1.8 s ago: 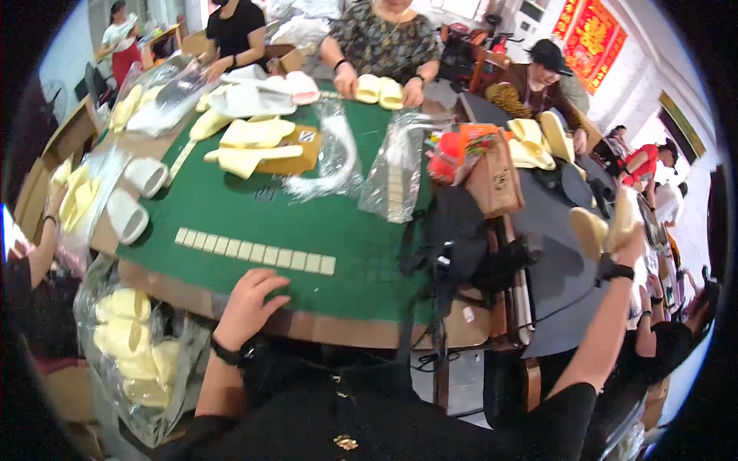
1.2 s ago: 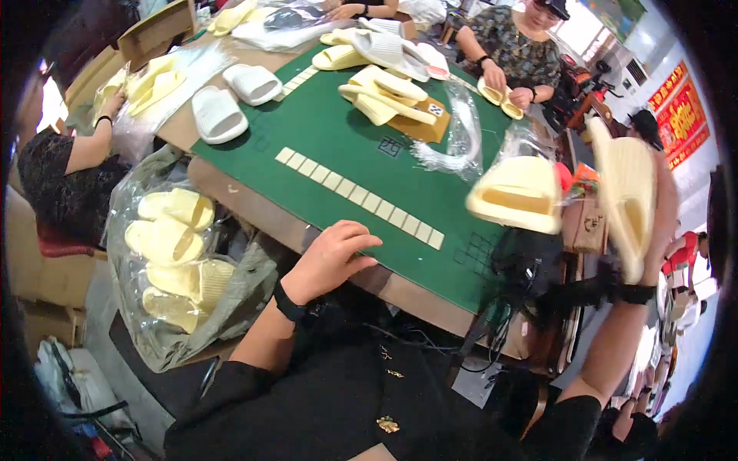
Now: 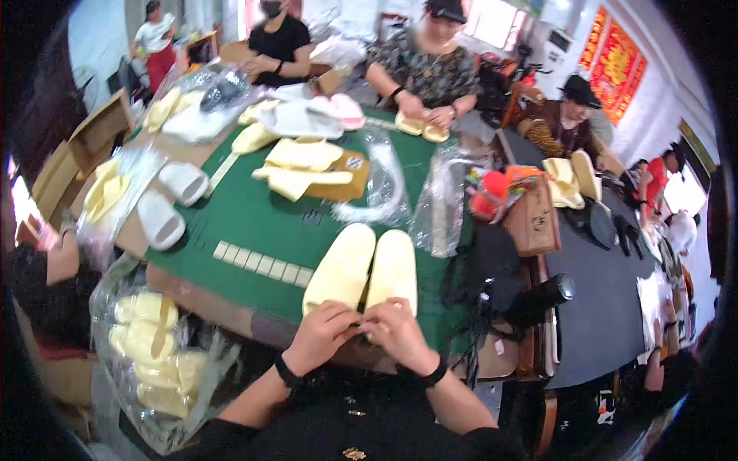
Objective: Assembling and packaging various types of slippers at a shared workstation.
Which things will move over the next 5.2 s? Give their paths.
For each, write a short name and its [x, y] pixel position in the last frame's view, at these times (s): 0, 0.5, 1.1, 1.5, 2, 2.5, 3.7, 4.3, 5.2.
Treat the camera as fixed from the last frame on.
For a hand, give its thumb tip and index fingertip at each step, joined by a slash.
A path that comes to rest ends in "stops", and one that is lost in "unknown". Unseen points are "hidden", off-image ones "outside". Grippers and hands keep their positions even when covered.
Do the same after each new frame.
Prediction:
pale yellow slipper: [393, 274] [379, 280] [366, 273] [367, 273] [374, 279] [386, 280] [389, 278] stops
left hand: [356, 331]/[358, 319] [349, 332]/[347, 324] [342, 324]/[347, 318] [344, 324]/[348, 319] [335, 326]/[338, 322] [342, 331]/[344, 324] [347, 329]/[346, 320] [352, 330]/[351, 323] [357, 324]/[354, 319]
right hand: [363, 327]/[364, 319] [357, 331]/[358, 325] [350, 324]/[353, 322] [355, 325]/[356, 323] [353, 328]/[349, 322] [358, 330]/[353, 323] [367, 331]/[366, 328] [372, 332]/[370, 330] [376, 325]/[376, 325]

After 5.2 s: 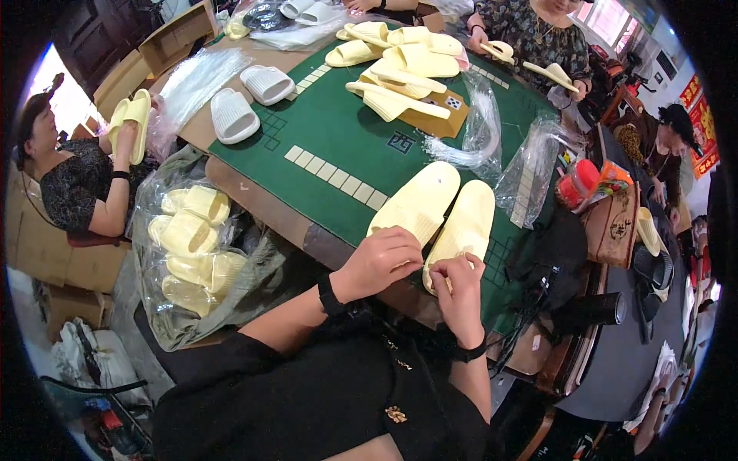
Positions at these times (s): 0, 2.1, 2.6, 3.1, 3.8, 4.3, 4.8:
pale yellow slipper: [415, 207] [251, 108] stops
pale yellow slipper: [462, 232] [296, 78] stops
white ribbed slipper: hidden hidden [631, 304] [671, 324] [434, 160] [390, 196] [405, 214]
white ribbed slipper: hidden hidden [657, 322] hidden [545, 178] [460, 242] [462, 241]
left hand: [417, 266]/[416, 259] [388, 268]/[407, 247] [391, 267]/[401, 248] [399, 270]/[409, 249] [340, 265]/[344, 238] [376, 218]/[375, 181] [400, 229]/[408, 204]
right hand: [435, 272]/[435, 273] [612, 344]/[619, 337] [646, 302]/[653, 300] [692, 328]/[698, 321] [573, 138]/[570, 119] [481, 243]/[485, 224] [445, 282]/[442, 273]

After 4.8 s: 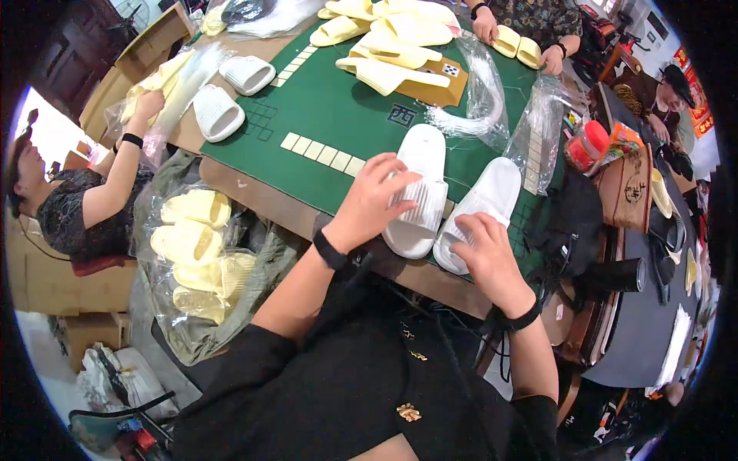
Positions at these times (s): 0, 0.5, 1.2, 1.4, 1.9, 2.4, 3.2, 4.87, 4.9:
left hand: [412, 207]/[418, 180] [447, 247]/[454, 231] [420, 242]/[425, 233] [426, 243]/[432, 236] [431, 244]/[436, 238] [432, 246]/[436, 242] [432, 244]/[436, 240] stops
right hand: [465, 258]/[461, 249] [459, 245]/[464, 241] [443, 250]/[445, 244] [446, 250]/[449, 243] [451, 248]/[455, 244] stops

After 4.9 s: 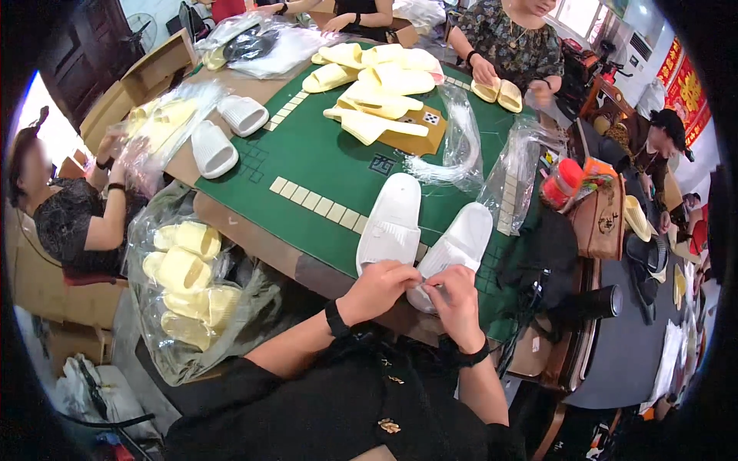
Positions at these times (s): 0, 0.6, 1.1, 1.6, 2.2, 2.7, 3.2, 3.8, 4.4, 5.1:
white ribbed slipper: [390, 227] [391, 227] [390, 226] [390, 228] [388, 229] [393, 232] [405, 236] [285, 169] [224, 161] [224, 161]
white ribbed slipper: [454, 252] [456, 253] [456, 253] [456, 252] [452, 251] [453, 255] [447, 262] [346, 170] [235, 120] [235, 120]
black slipper: [647, 291] [647, 291] [647, 291] [647, 291] [647, 291] [647, 291] [647, 291] [647, 291] [647, 291] [632, 280]
left hand: [411, 284]/[414, 278] [413, 281]/[417, 276] [417, 280]/[419, 275] [418, 285]/[420, 280] [416, 284]/[417, 280] [415, 272]/[415, 267] [441, 267]/[446, 246] [323, 179]/[312, 174] [375, 267]/[391, 244] [390, 289]/[405, 269]
right hand: [426, 290]/[431, 285] [430, 287]/[434, 283] [429, 287]/[433, 282] [428, 288]/[432, 284] [430, 287]/[435, 283] [446, 281]/[448, 277] [459, 282]/[469, 262] [460, 300]/[471, 273] [556, 348]/[573, 319] [643, 284]/[642, 288]

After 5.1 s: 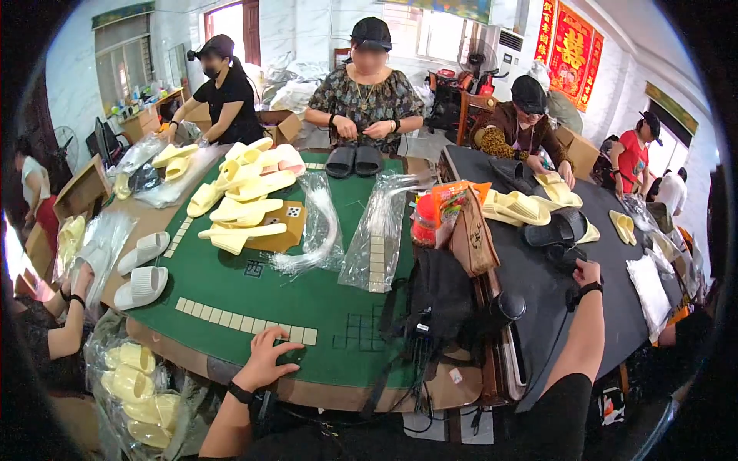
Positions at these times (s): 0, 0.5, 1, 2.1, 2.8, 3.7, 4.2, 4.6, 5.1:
black slipper: [565, 257] [616, 253] [401, 203] [211, 301] [213, 313] [283, 292] [290, 290] stops
black slipper: [556, 229] [661, 195] [518, 88] [286, 337] [263, 368] [333, 354] [312, 362] [300, 363] [312, 372]
left hand: [295, 370]/[300, 349] [295, 360]/[298, 342] [256, 364]/[250, 336] [209, 337]/[192, 312] [186, 339]/[174, 322] [270, 327]/[258, 309] [259, 327]/[258, 322] [259, 324]/[258, 325] [258, 330]/[258, 329]
right hand: [578, 253]/[580, 258] [649, 208]/[657, 205] [548, 162]/[560, 132] [301, 337]/[285, 317] [256, 336]/[246, 321] [312, 325]/[308, 319] [290, 324]/[288, 323] [277, 322]/[276, 322] [274, 326]/[277, 327]

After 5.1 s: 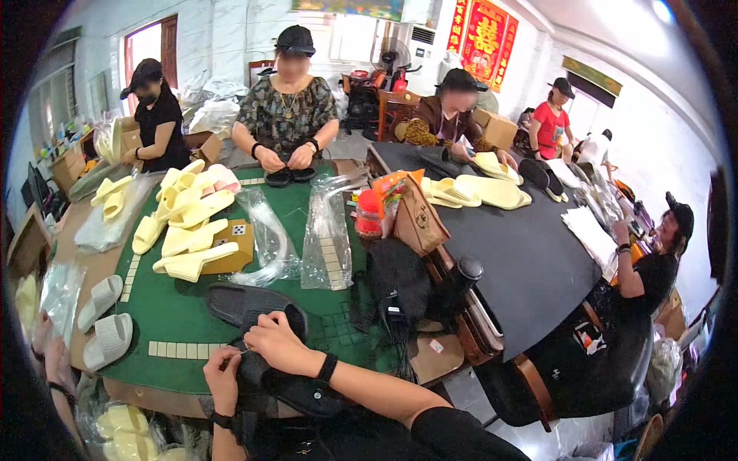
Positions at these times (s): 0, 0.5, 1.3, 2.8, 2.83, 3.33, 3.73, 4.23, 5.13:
black slipper: [257, 309] [253, 309] [246, 310] [240, 312] [240, 312] [238, 312] [200, 340] [55, 319] [80, 339]
black slipper: [294, 387] [285, 383] [279, 386] [277, 384] [277, 384] [281, 386] [246, 400] [108, 311] [110, 305]
left hand: [237, 356]/[236, 355] [241, 357]/[240, 358] [248, 356]/[246, 355] [250, 356]/[248, 355] [250, 356]/[248, 355] [250, 353]/[248, 352] [217, 372]/[217, 374] [91, 336]/[81, 324] [281, 381]/[281, 376]
right hand: [253, 347]/[256, 347] [254, 349]/[255, 350] [256, 349]/[256, 348] [257, 349]/[257, 348] [258, 349]/[258, 348] [262, 349]/[260, 346] [306, 324]/[301, 316] [347, 341]/[343, 334] [509, 216]/[508, 200]

